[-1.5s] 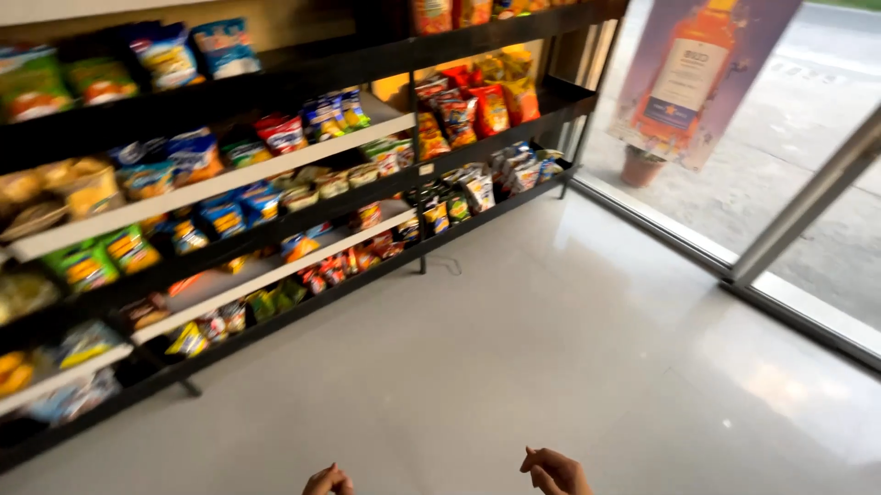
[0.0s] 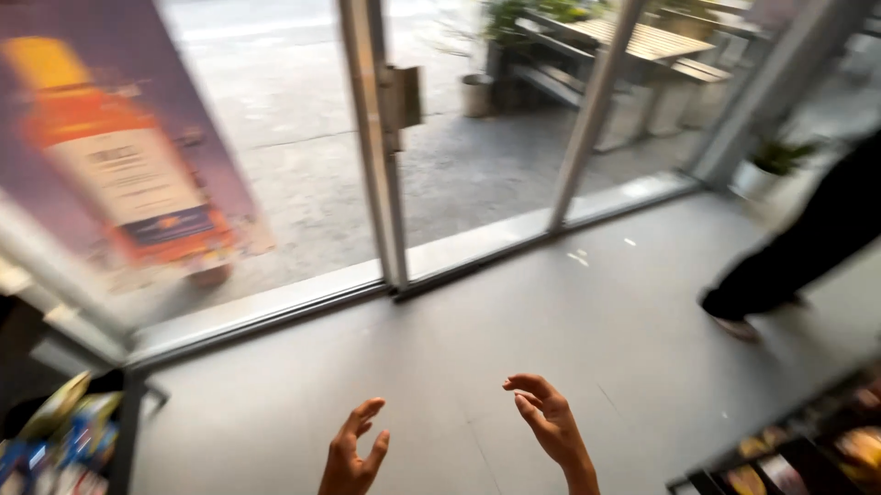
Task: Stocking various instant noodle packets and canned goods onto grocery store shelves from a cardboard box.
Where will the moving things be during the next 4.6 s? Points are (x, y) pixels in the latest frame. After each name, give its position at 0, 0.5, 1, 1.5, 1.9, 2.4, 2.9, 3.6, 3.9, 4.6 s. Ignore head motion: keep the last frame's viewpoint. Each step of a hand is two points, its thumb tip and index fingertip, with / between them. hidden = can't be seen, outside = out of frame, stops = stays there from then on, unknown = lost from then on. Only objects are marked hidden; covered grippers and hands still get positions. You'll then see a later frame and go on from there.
left hand: (385, 431)/(378, 399) (491, 304)/(496, 274) (500, 269)/(522, 256) (401, 236)/(422, 227) (324, 257)/(342, 251) (279, 232)/(296, 227) (265, 237)/(289, 220) (283, 223)/(292, 223) (331, 208)/(334, 213) (446, 132)/(447, 127)
right hand: (519, 395)/(510, 381) (610, 370)/(627, 355) (530, 407)/(558, 412) (414, 381)/(439, 388) (312, 382)/(333, 385) (261, 390)/(282, 394) (223, 401)/(251, 413) (228, 398)/(241, 398) (297, 363)/(302, 366) (508, 205)/(508, 207)

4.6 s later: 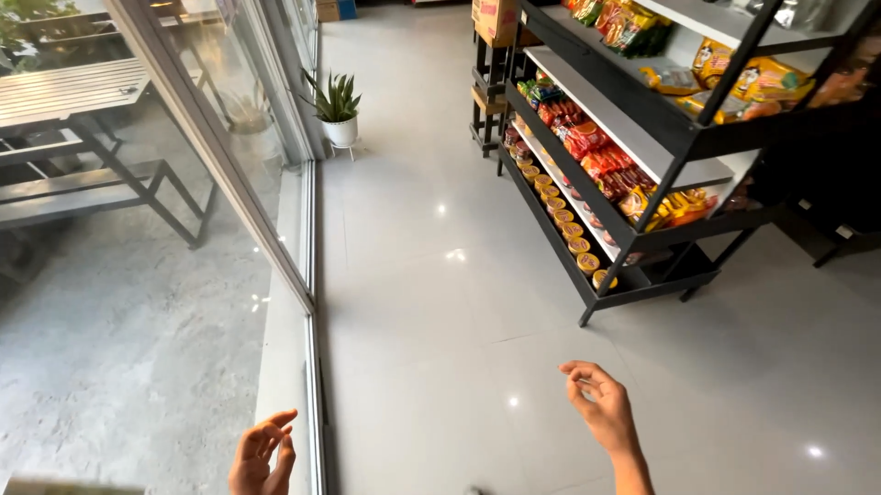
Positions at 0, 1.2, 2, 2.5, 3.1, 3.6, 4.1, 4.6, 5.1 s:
left hand: (286, 437)/(281, 432) (301, 103)/(305, 117) (373, 43)/(377, 39) (386, 11)/(390, 12) outside outside outside outside outside
right hand: (569, 380)/(568, 380) (414, 86)/(411, 95) (445, 34)/(443, 26) (445, 20)/(440, 17) outside outside outside outside outside

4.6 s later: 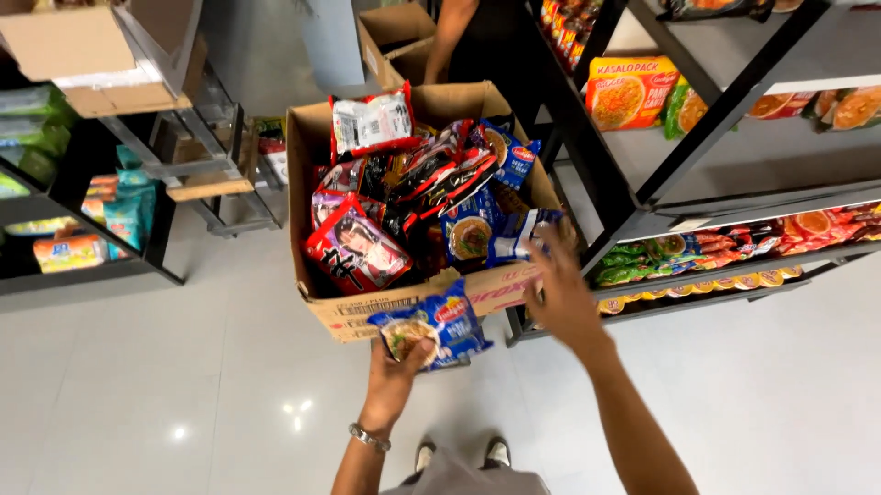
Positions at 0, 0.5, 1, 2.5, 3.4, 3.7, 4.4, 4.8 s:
blue instant noodle packet: (431, 330) (603, 366) (787, 368) outside (827, 8) (838, 31) stops
blue instant noodle packet: (523, 235) (523, 235) (523, 235) (523, 235) (523, 235) (523, 235) (541, 257) (543, 252)
left hand: (430, 351)/(426, 343) (615, 384)/(605, 356) (778, 379)/(758, 348) outside (812, 9)/outside (878, 160)/(866, 130) (559, 284)/(542, 254) (539, 267)/(535, 242)
right hand: (529, 287)/(526, 247) (653, 379)/(648, 363) (876, 391)/(874, 369) outside (846, 8)/(847, 8) outside (588, 248)/(582, 225) (568, 250)/(560, 223)

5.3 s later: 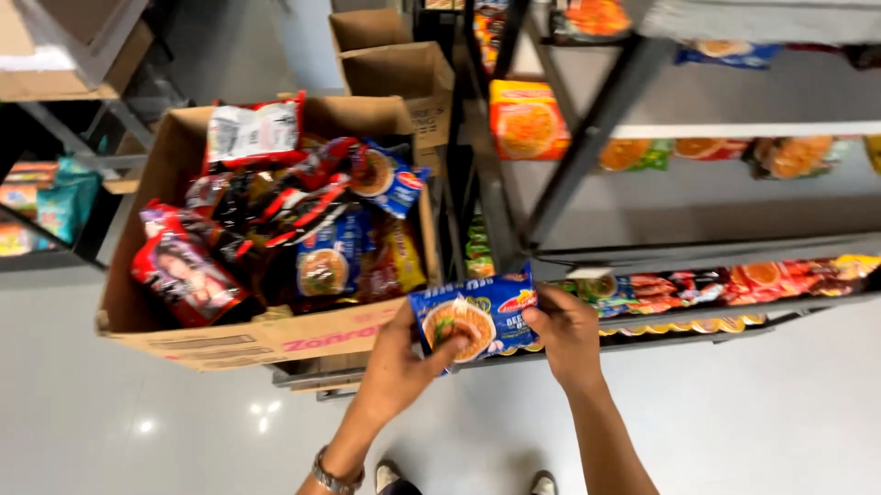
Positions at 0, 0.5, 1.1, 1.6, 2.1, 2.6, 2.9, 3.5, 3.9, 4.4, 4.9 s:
blue instant noodle packet: (475, 318) (734, 331) (788, 240) (841, 85) (760, 57) (742, 101) stops
blue instant noodle packet: (332, 257) (332, 257) (332, 257) (332, 257) (332, 257) (332, 257) (332, 257) (344, 283) (361, 307) (596, 372) (749, 347)
left hand: (463, 337)/(451, 313) (738, 346)/(708, 324) (786, 262)/(783, 221) (816, 107)/(832, 33) (723, 76)/(707, 21) (657, 383)/(651, 354) (443, 424)/(426, 403) (329, 291)/(304, 283) (348, 328)/(317, 289) (579, 392)/(558, 350) (737, 356)/(719, 334)
right hand: (525, 313)/(526, 290) (789, 355)/(800, 306) (810, 262)/(845, 218) (846, 115)/outside (788, 83)/(829, 41) (708, 354)/(713, 334) (570, 385)/(561, 369) (353, 299)/(365, 268) (382, 343)/(420, 260) (629, 372)/(631, 344) (793, 358)/(794, 328)

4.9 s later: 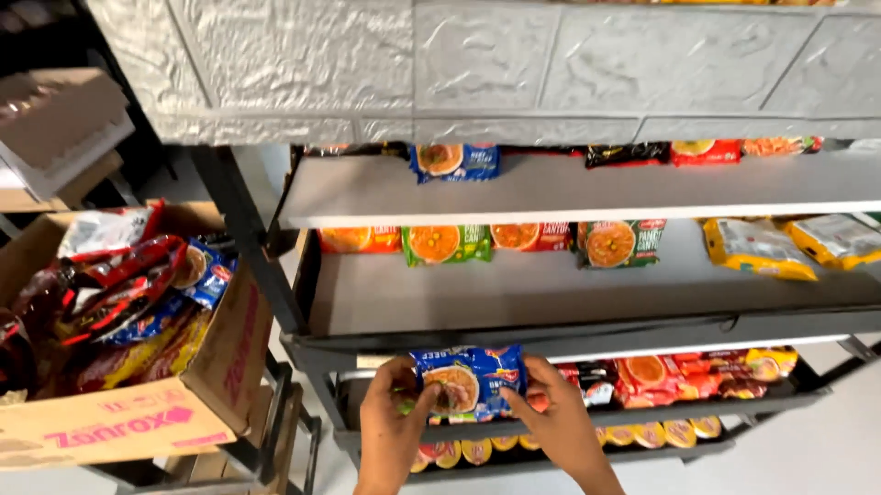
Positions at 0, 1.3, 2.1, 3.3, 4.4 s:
blue instant noodle packet: (467, 382) (469, 156) (480, 176) stops
blue instant noodle packet: (202, 274) (202, 274) (202, 274) (164, 359) outside
left hand: (433, 386)/(415, 363) (443, 170)/(420, 153) (237, 423)/(229, 392) (39, 370)/(57, 337) outside
right hand: (501, 392)/(509, 360) (490, 165)/(506, 136) (349, 402)/(344, 396) (143, 359)/(155, 344) outside

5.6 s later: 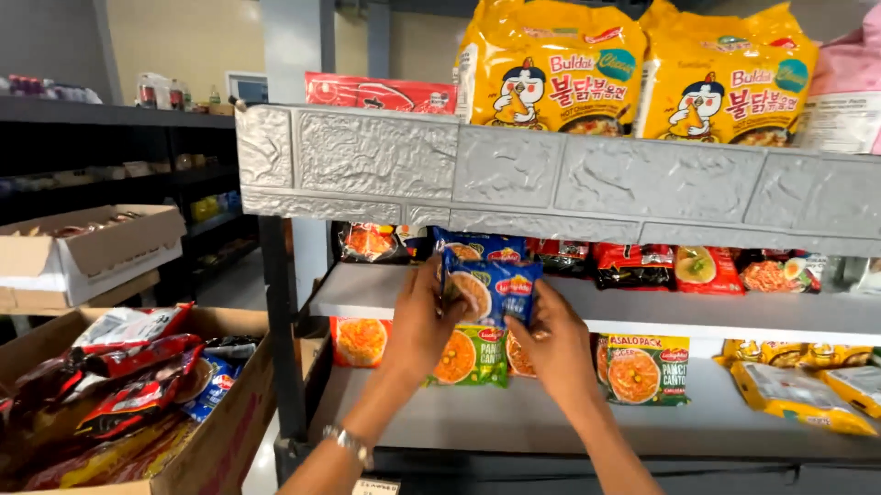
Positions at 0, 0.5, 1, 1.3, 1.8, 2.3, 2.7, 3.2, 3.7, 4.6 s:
blue instant noodle packet: (489, 292) (478, 274) (482, 272) (481, 271) (478, 273) (478, 271) (473, 269) (472, 273) (482, 275) (478, 277)
left hand: (464, 306)/(438, 254) (456, 286)/(437, 243) (452, 284)/(432, 238) (461, 287)/(457, 247) (461, 299)/(454, 248) (461, 294)/(458, 266) (450, 287)/(460, 258) (455, 297)/(441, 246) (469, 296)/(426, 241) (465, 284)/(421, 236)
right hand: (507, 323)/(535, 281) (505, 289)/(519, 257) (516, 291)/(543, 247) (497, 297)/(509, 248) (498, 304)/(512, 249) (491, 298)/(493, 257) (486, 295)/(486, 260) (492, 302)/(493, 267) (511, 283)/(500, 261) (508, 294)/(534, 249)

